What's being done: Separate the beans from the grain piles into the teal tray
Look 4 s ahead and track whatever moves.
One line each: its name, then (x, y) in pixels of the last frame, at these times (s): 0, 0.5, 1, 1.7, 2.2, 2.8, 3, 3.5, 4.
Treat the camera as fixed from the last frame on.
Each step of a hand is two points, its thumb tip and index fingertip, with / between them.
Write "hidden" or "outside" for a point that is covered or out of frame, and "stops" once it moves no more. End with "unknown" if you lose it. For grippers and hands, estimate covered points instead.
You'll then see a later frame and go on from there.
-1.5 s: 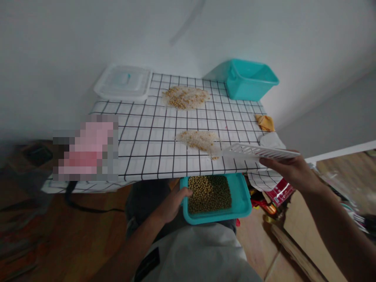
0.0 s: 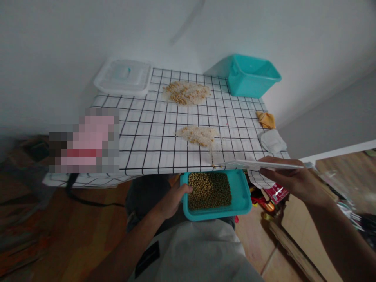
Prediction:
teal tray with beans: (216, 194) (217, 196) (207, 196) (202, 194) (206, 194) (206, 194) (202, 195) (197, 194) hidden
white slotted plastic scraper: (260, 164) (244, 154) (225, 125) (224, 135) (245, 140) (230, 140) (222, 138) (218, 144) (218, 145)
small pile of rice and beans: (199, 136) (199, 136) (189, 133) (190, 133) (198, 133) (193, 133) (189, 133) (197, 132) (197, 132)
left hand: (192, 188)/(197, 180) (193, 189)/(197, 182) (181, 190)/(185, 179) (177, 189)/(183, 181) (181, 188)/(187, 180) (180, 188)/(185, 177) (177, 189)/(181, 179) (171, 188)/(175, 184) unknown
right hand: (264, 173)/(257, 167) (247, 160)/(240, 156) (231, 128)/(225, 121) (233, 143)/(226, 135) (250, 150)/(244, 141) (236, 152)/(231, 144) (228, 147)/(222, 139) (224, 153)/(218, 145) (224, 155)/(219, 148)

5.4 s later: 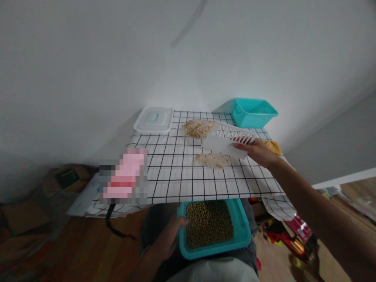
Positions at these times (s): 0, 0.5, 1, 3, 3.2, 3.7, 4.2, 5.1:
teal tray with beans: hidden hidden (213, 225) hidden (231, 223) (231, 223) (231, 223) hidden
white slotted plastic scraper: (228, 140) (212, 146) (237, 158) (252, 151) (247, 152) (262, 156) (267, 164) (259, 173)
right hand: (236, 146)/(231, 140) (222, 151)/(215, 145) (246, 164)/(240, 159) (260, 157)/(254, 152) (255, 160)/(248, 156) (267, 165)/(262, 157) (272, 172)/(266, 164) (266, 181)/(259, 175)

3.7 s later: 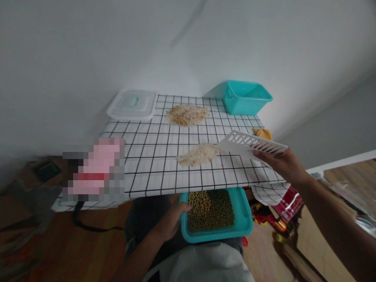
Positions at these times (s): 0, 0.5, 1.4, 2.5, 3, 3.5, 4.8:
teal tray with beans: (216, 214) (216, 213) hidden (211, 214) (207, 215) (208, 214) (201, 214)
white slotted plastic scraper: (251, 145) (255, 153) (247, 163) (240, 154) (234, 156) (252, 178) (225, 174)
right hand: (256, 154)/(251, 146) (260, 162)/(255, 153) (253, 171)/(247, 165) (245, 166)/(239, 159) (239, 166)/(234, 158) (256, 187)/(250, 178) (232, 184)/(227, 177)

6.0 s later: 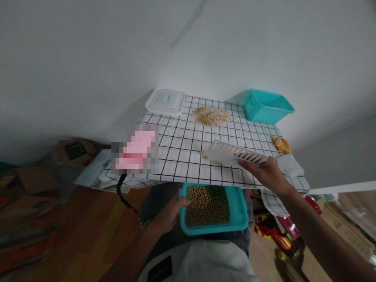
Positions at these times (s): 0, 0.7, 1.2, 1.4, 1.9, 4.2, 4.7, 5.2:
teal tray with beans: (213, 208) (209, 208) (211, 208) (211, 208) (211, 208) (280, 126) stops
white slotted plastic scraper: (236, 154) (230, 167) (241, 158) (238, 160) (240, 168) (323, 128) (330, 107) (312, 85)
small pile of rice and beans: (211, 156) (221, 153) (210, 155) (216, 152) (221, 151) stops
left hand: (190, 200)/(195, 189) (185, 200)/(190, 192) (188, 199)/(193, 190) (187, 199)/(192, 192) (188, 198)/(193, 190) (269, 116)/(269, 121) (266, 99)/(254, 100) (261, 92)/(258, 94)
right hand: (242, 163)/(236, 157) (236, 177)/(230, 171) (247, 167)/(241, 160) (245, 171)/(239, 162) (246, 178)/(240, 170) (333, 130)/(314, 126) (337, 108)/(323, 105) (320, 86)/(310, 89)

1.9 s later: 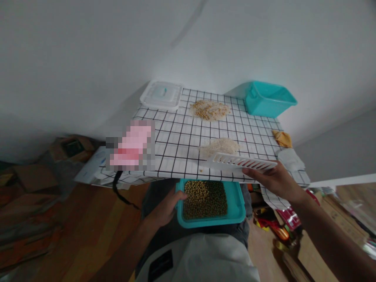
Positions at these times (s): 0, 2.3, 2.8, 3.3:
teal tray with beans: (210, 203) (281, 120) stops
white slotted plastic scraper: (240, 163) (327, 121) (334, 98) (317, 75)
left hand: (187, 194)/(192, 186) (270, 109)/(270, 114) (267, 90)/(254, 92) (262, 83)/(259, 85)
right hand: (246, 173)/(240, 165) (337, 123)/(317, 119) (342, 99)/(327, 96) (326, 76)/(314, 79)

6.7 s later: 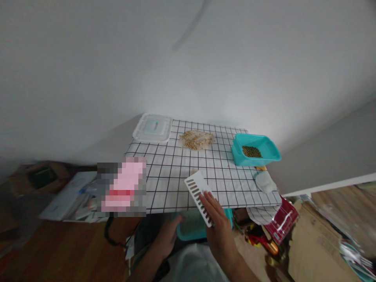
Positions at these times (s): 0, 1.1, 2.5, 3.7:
white slotted plastic scraper: (201, 196) (198, 202) (196, 211) (193, 211)
teal tray with rice: (200, 224) (199, 224) (193, 229) (189, 231)
small pile of rice and beans: (193, 174) hidden (181, 186) hidden
left hand: (189, 231)/(186, 224) (189, 223)/(187, 224) (182, 225)/(183, 218) (176, 230)/(177, 221)
right hand: (212, 218)/(201, 197) (217, 221)/(199, 203) (217, 233)/(197, 212) (210, 225)/(197, 213)

